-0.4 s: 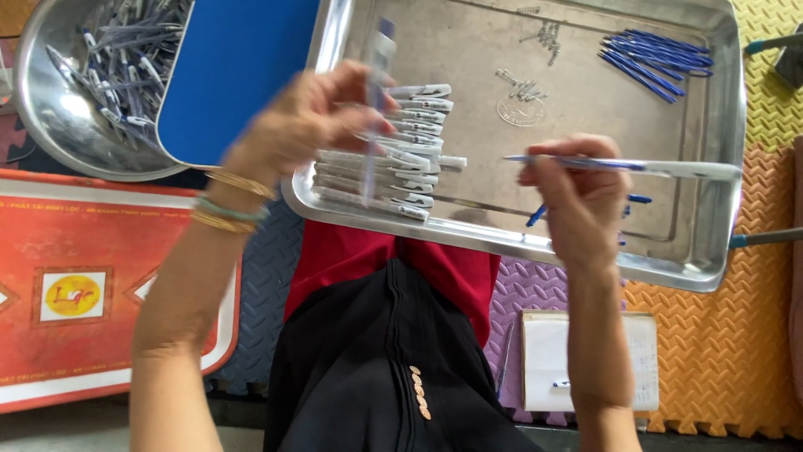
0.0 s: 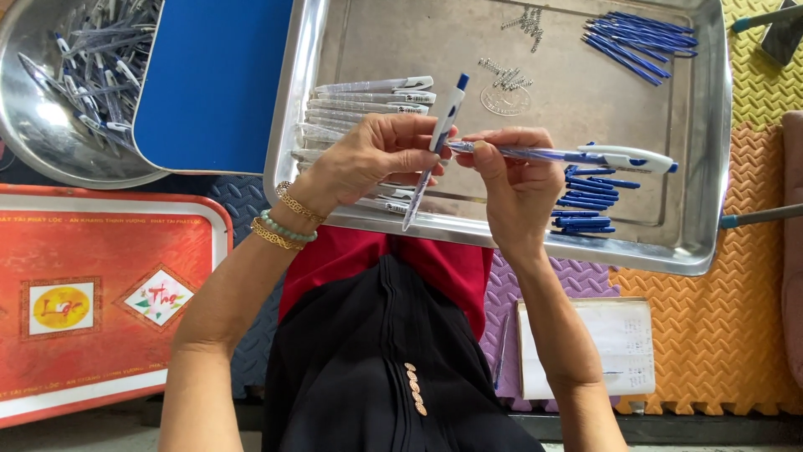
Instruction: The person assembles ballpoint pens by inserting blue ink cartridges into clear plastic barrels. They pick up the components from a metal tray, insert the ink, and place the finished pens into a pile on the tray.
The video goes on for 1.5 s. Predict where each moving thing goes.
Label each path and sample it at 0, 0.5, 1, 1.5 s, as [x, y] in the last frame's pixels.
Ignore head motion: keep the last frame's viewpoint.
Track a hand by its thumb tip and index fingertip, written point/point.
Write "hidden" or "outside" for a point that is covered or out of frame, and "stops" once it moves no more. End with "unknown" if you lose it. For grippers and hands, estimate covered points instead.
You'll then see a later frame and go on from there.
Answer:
clear and white ballpoint pen with blue button: [435, 151] [440, 161] [445, 166] [468, 195]
clear and white ballpoint pen with blue button: [565, 156] [565, 159] [529, 203] [588, 70]
left hand: [437, 159]/[454, 129] [446, 168]/[459, 134] [455, 169]/[467, 140] [466, 204]/[496, 157]
right hand: [480, 144]/[484, 133] [471, 147]/[477, 139] [481, 160]/[480, 171] [552, 94]/[543, 117]

